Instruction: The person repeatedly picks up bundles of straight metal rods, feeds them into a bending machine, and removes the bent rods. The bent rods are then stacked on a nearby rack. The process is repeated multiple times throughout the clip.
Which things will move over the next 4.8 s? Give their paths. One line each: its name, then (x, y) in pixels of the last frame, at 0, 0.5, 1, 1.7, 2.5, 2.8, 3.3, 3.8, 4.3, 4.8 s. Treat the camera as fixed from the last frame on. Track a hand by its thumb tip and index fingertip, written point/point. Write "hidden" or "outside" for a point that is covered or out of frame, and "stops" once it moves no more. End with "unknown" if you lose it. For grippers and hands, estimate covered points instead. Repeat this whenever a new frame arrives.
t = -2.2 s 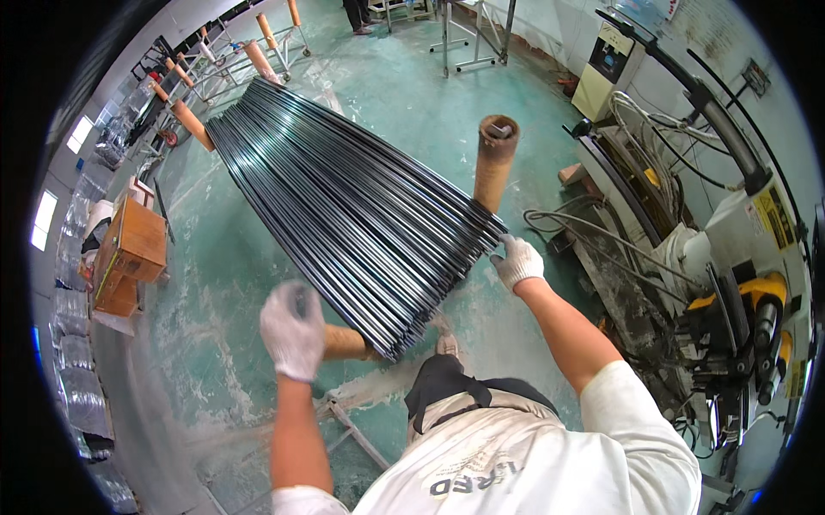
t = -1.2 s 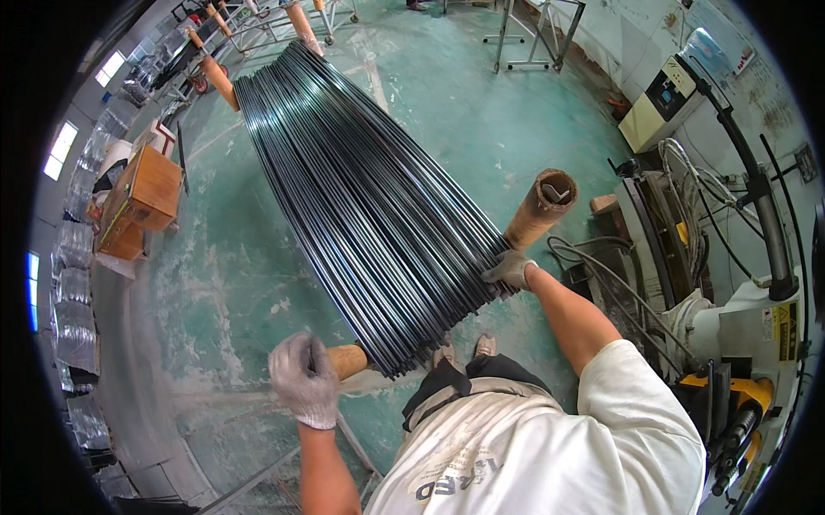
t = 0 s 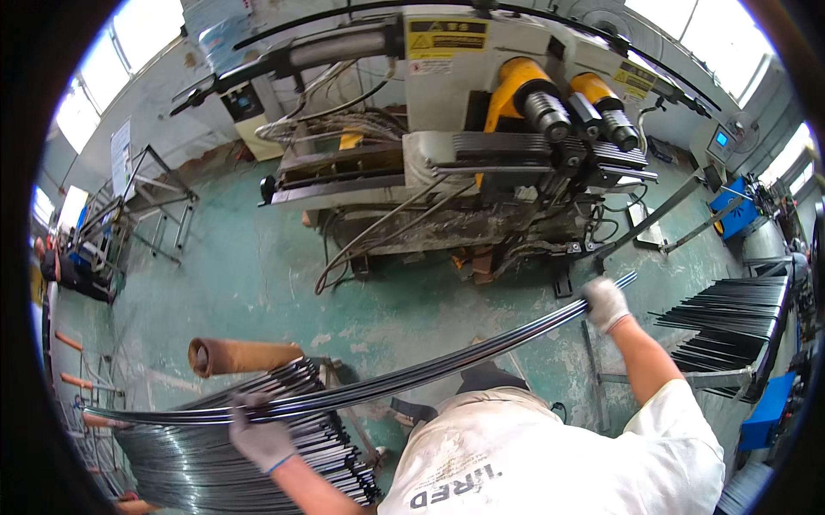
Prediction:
bundle of dark metal rods: (400, 379) (527, 218) (545, 166) (545, 161) (541, 172) (520, 172) (490, 157) (445, 169) (453, 180) (505, 197)
left hand: (230, 401)/(239, 398) (310, 205)/(317, 193) (277, 173)/(292, 169) (344, 148)/(355, 146) (368, 151)/(380, 148) (344, 154)/(353, 150) (382, 149)/(389, 149) (238, 183)/(250, 174) (209, 193)/(217, 186) (225, 236)/(237, 233)
right hand: (591, 303)/(588, 298) (601, 219)/(597, 209) (602, 166)/(597, 165) (574, 163)/(562, 163) (595, 191)/(584, 189) (593, 217)/(583, 218) (565, 217)/(561, 221) (551, 267)/(545, 273) (543, 282)/(539, 290) (523, 266)/(521, 278)

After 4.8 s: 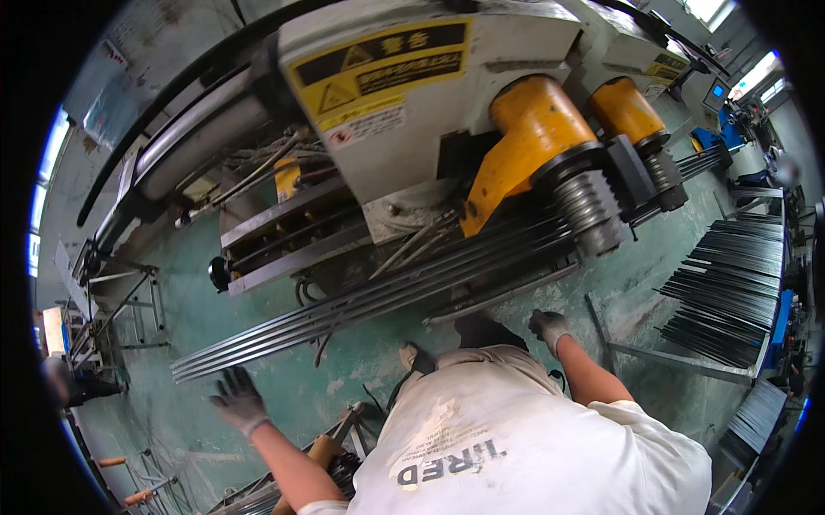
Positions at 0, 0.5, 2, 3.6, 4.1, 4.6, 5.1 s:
bundle of dark metal rods: (503, 252) (503, 252) (572, 209) (588, 207) (581, 205) (584, 213) (581, 212)
left hand: (213, 396)/(219, 376) (359, 344)/(362, 329) (112, 264)/(135, 220) (662, 1)/outside outside (671, 8)/outside (655, 7)/(660, 14)
right hand: (533, 311)/(532, 322) (562, 287)/(563, 294) (613, 176)/(599, 168) (612, 173)/(606, 166) (603, 173)/(596, 169) (599, 181)/(591, 171) (593, 185)/(585, 173)

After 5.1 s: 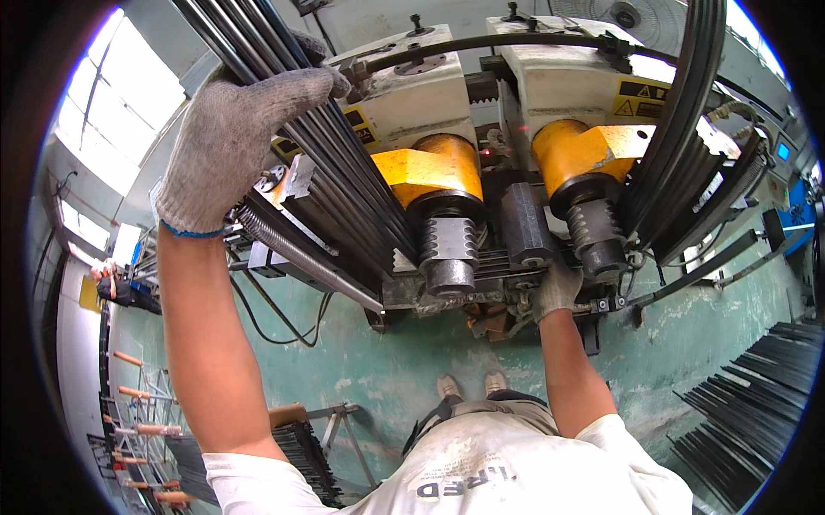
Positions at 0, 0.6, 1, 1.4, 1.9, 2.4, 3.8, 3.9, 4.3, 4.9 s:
bundle of dark metal rods: (495, 264) (497, 264) (507, 279) (457, 435) outside hidden hidden hidden hidden hidden
bundle of dark metal rods: hidden hidden hidden hidden hidden hidden hidden hidden (233, 450) (244, 480)
left hand: (287, 101)/(326, 83) (280, 105)/(328, 81) (305, 108)/(308, 97) (218, 501)/(205, 491) unknown
right hand: (551, 245)/(555, 233) (551, 252)/(551, 239) (557, 245)/(551, 235) (516, 325)/(520, 304) (269, 512)/(264, 498) unknown

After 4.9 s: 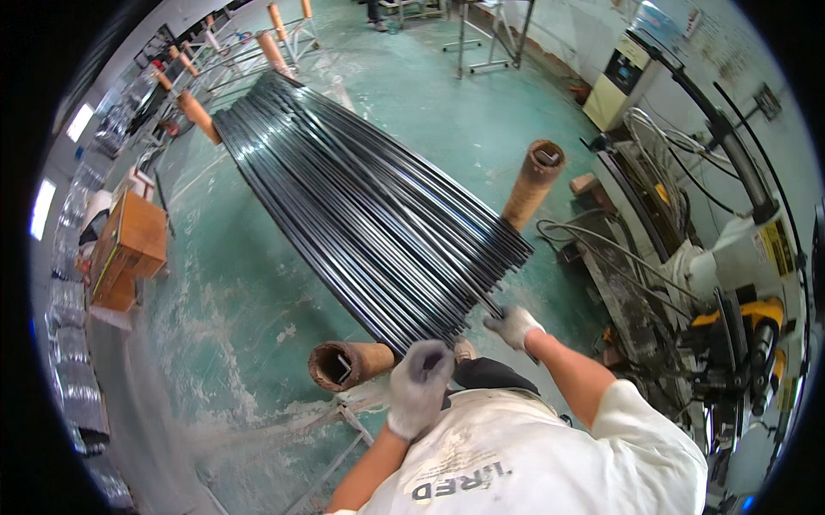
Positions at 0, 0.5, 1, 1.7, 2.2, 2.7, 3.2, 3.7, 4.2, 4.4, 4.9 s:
bundle of dark metal rods: (393, 206) (447, 302) (571, 366) (699, 360) (710, 355) (719, 366) (734, 351) (710, 326) (734, 277) (735, 260) (751, 280)
left hand: (449, 359)/(442, 348) (478, 305)/(486, 309) (606, 238)/(608, 235) (703, 196)/(703, 202) (702, 226)/(704, 233) (692, 192)/(695, 200) (705, 228)/(707, 233) (719, 260)/(718, 264) (644, 132)/(651, 143) (625, 109)/(630, 116) (627, 106)/(626, 115)
right hand: (488, 324)/(501, 322) (575, 467)/(582, 465) (669, 485)/(668, 481) (727, 424)/(722, 420) (742, 393)/(742, 387) (739, 388)/(734, 378) (708, 414)/(702, 411) (691, 405)/(685, 405) (650, 410)/(645, 411) (637, 411)/(632, 412) (640, 404)/(632, 407)

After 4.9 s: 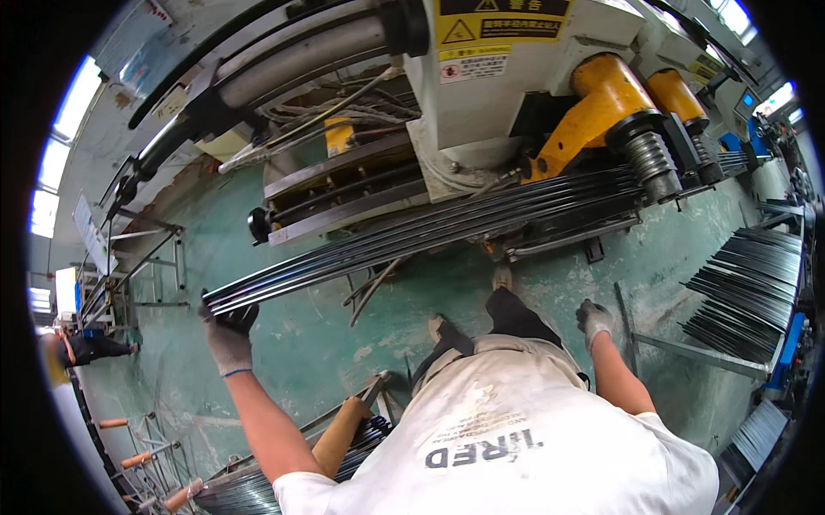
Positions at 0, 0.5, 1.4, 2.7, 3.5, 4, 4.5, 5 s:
bundle of dark metal rods: (528, 206) (592, 196) (592, 196) (663, 174) (660, 166) (658, 169) (670, 173) (656, 176)
left hand: (198, 308)/(210, 287) (327, 302)/(347, 286) (396, 253)/(413, 238) unknown
right hand: (584, 300)/(582, 304) (583, 272)/(581, 275) (654, 218)/(651, 211) (663, 144)/(652, 137) (656, 144)/(651, 135) (658, 145)/(651, 137) (668, 147)/(658, 138) (635, 159)/(631, 148)

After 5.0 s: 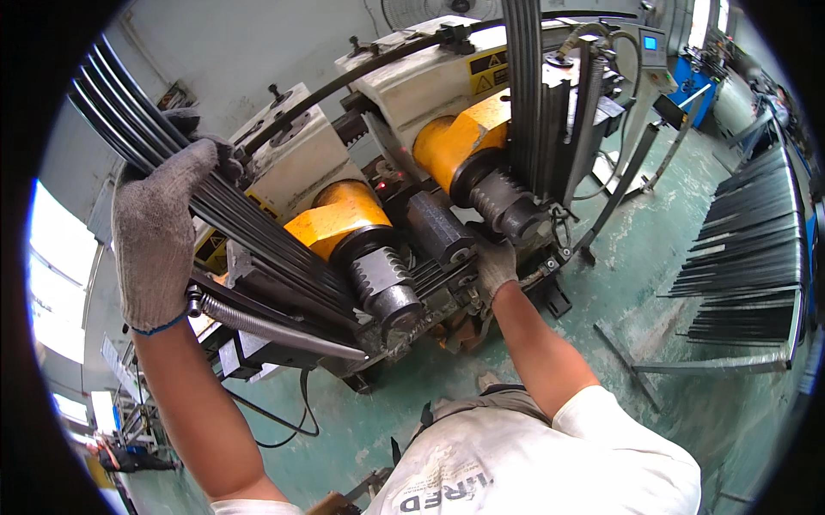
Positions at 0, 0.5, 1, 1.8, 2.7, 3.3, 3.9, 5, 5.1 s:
bundle of dark metal rods: (432, 277) (426, 281) (429, 278) (483, 328) hidden hidden hidden hidden hidden
left hand: (190, 171)/(199, 152) (187, 208)/(206, 178) (187, 206)/(212, 174) (230, 444)/(219, 439) unknown
right hand: (469, 238)/(465, 226) (465, 238)/(468, 224) (472, 239)/(472, 229) (506, 269)/(496, 266) unknown

